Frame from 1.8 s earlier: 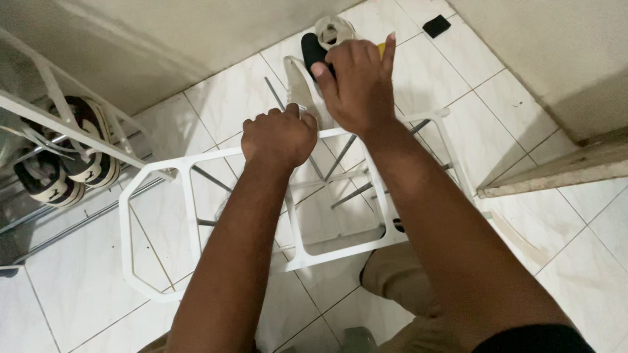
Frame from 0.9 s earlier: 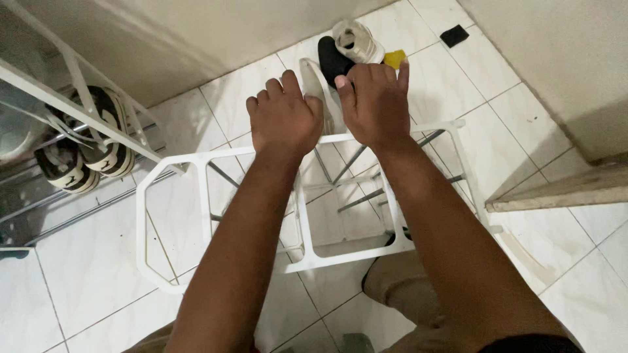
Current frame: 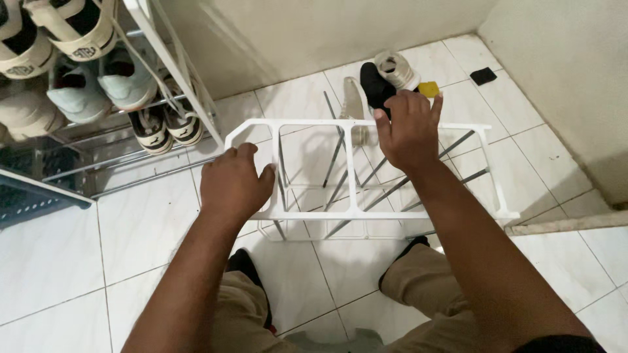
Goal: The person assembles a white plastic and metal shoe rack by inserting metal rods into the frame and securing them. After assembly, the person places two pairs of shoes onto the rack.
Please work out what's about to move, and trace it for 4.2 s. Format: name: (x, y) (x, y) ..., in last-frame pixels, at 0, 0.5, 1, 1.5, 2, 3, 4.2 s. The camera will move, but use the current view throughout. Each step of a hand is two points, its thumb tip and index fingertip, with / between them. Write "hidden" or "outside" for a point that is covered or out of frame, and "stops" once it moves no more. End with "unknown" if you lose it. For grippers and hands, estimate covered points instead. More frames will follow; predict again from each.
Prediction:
white plastic shoe rack with metal rods: (351, 181) (350, 188) (350, 193) (339, 185) (261, 175) (235, 159) (230, 147)
left hand: (271, 166)/(254, 150) (245, 168)/(234, 155) (232, 179)/(227, 183) (211, 171)/(201, 175) (118, 173)/(115, 182) (254, 197)/(245, 189) (285, 184)/(279, 167)
right hand: (376, 112)/(387, 102) (319, 125)/(330, 113) (233, 115)/(246, 96) (282, 107)/(295, 91) (330, 111)/(340, 96) (422, 101)/(427, 107) (350, 196)/(352, 195)

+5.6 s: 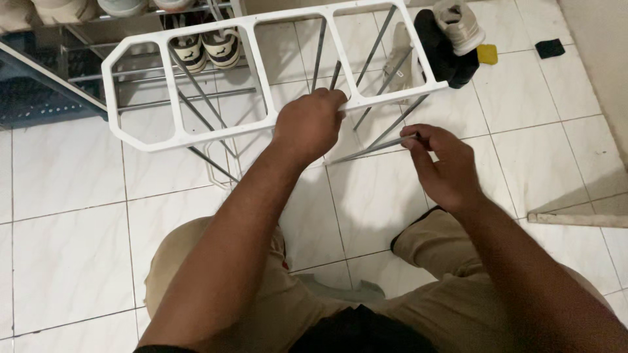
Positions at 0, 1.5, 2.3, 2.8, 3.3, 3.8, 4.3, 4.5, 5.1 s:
white plastic shoe rack with metal rods: (275, 98) (271, 99) (277, 96) (286, 98) (382, 108) (400, 117) (405, 106) (415, 111) (421, 135)
gray metal rod: (375, 149) (358, 143) (356, 144) (363, 143) (437, 143) (437, 157) (438, 149) (438, 150) (435, 139)
left hand: (341, 116)/(340, 107) (343, 119)/(338, 111) (345, 122)/(345, 100) (361, 115)/(371, 87) (406, 97)/(418, 56) (404, 95)/(414, 57) (403, 92)/(420, 45) (402, 89)/(412, 47) (342, 79)/(342, 53)
right hand: (409, 142)/(408, 131) (385, 137)/(386, 130) (380, 136)/(381, 127) (375, 125)/(374, 116) (424, 102)/(422, 86) (415, 100)/(413, 76) (416, 93)/(409, 74) (416, 92)/(408, 68) (376, 96)/(368, 75)

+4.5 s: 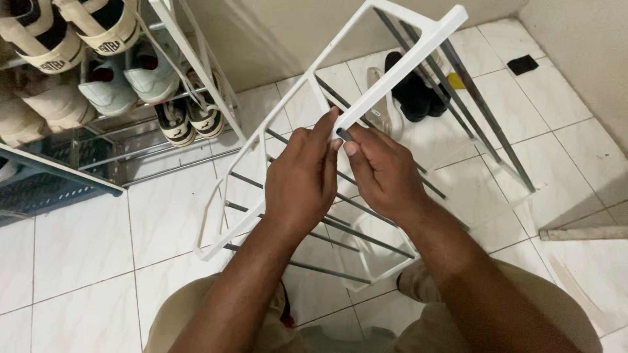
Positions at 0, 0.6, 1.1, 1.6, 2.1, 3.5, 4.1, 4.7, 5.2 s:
white plastic shoe rack with metal rods: (353, 162) (373, 177) (353, 192) (348, 194) (349, 196) (350, 199) (350, 200) (351, 194) (352, 193)
gray metal rod: (383, 191) (383, 180) (366, 192) (361, 193) stops
left hand: (337, 145)/(336, 112) (295, 141)/(293, 119) (251, 149)/(265, 147) (250, 155)/(257, 151) (250, 159)/(258, 153) (260, 167)/(258, 156) (258, 168)/(256, 155) stops
right hand: (350, 146)/(342, 126) (321, 153)/(313, 135) (291, 171)/(284, 160) (283, 175)/(278, 166) (285, 177)/(280, 170) (287, 177)/(283, 170) (286, 180)/(282, 172) (286, 184)/(279, 173) (282, 183)/(278, 172)

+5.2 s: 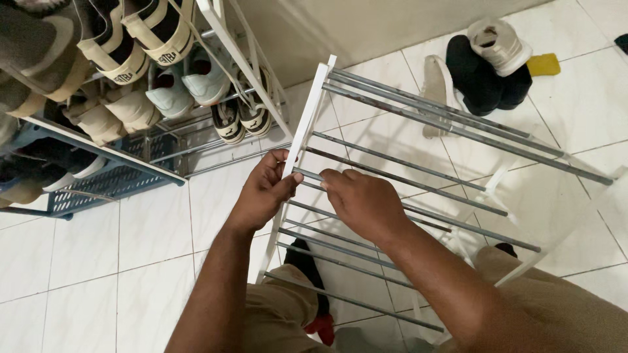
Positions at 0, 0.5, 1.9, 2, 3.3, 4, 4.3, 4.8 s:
white plastic shoe rack with metal rods: (402, 203) (401, 203) (307, 159) (308, 162) (315, 162) (322, 158) stops
gray metal rod: (414, 210) (414, 211) (371, 191) (373, 191) (366, 200) (371, 200) (374, 200) (368, 203)
left hand: (301, 176)/(299, 160) (301, 178)/(299, 160) (346, 182)/(334, 177) (346, 186)/(334, 182) (323, 197)/(304, 153) (323, 199)/(304, 156) (324, 199)/(305, 156) (319, 200)/(291, 151)
right hand: (327, 190)/(324, 178) (328, 189)/(325, 179) (382, 177)/(384, 175) (381, 188)/(386, 184) (358, 90)/(370, 49) (345, 122)/(359, 94) (340, 120)/(355, 91) (344, 130)/(357, 107)

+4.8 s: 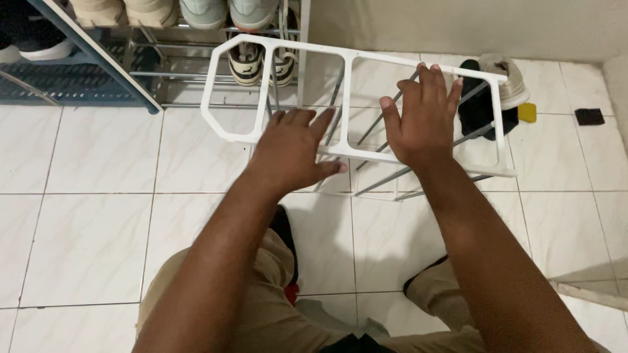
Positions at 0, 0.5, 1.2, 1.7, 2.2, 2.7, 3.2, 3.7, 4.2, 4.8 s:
white plastic shoe rack with metal rods: (351, 126) (351, 130) (343, 128) (341, 125) (346, 121) (311, 137) (305, 139) stops
gray metal rod: (386, 179) (371, 185) (379, 182) (382, 183) (388, 182) (341, 201) stops
left hand: (340, 164)/(325, 107) (266, 120)/(229, 86) (260, 121)/(243, 99) (250, 119)/(235, 108) (248, 119)/(233, 106) (327, 149)/(298, 108) (326, 149)/(301, 112) (327, 151)/(303, 114) stops
right hand: (384, 103)/(401, 85) (320, 82)/(341, 46) (416, 72)/(445, 34) (454, 89)/(479, 66) (483, 111)/(505, 98) (447, 126)/(458, 138) (430, 88)/(457, 70) (465, 43)/(492, 27) (433, 54)/(457, 43) (466, 69)/(489, 40)

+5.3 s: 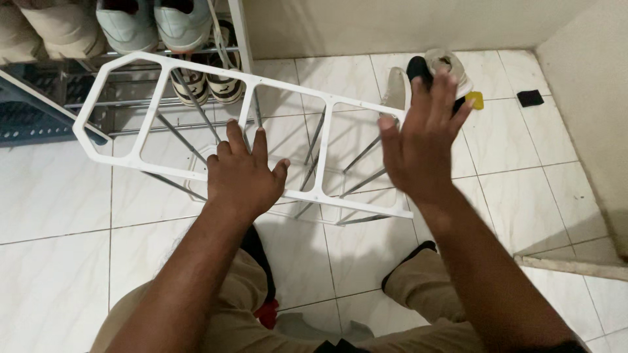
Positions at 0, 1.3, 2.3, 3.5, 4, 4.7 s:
white plastic shoe rack with metal rods: (255, 152) (258, 151) (280, 167) (277, 163) (279, 166) (283, 177)
left hand: (282, 162)/(255, 130) (284, 162)/(258, 125) (293, 179)/(257, 134) (240, 208)/(237, 178) (199, 193)/(187, 159) (215, 206)/(203, 177)
right hand: (387, 121)/(418, 87) (282, 141)/(312, 87) (314, 109)/(344, 80) (277, 78)/(304, 40) (209, 149)/(233, 106) (229, 84)/(255, 47)

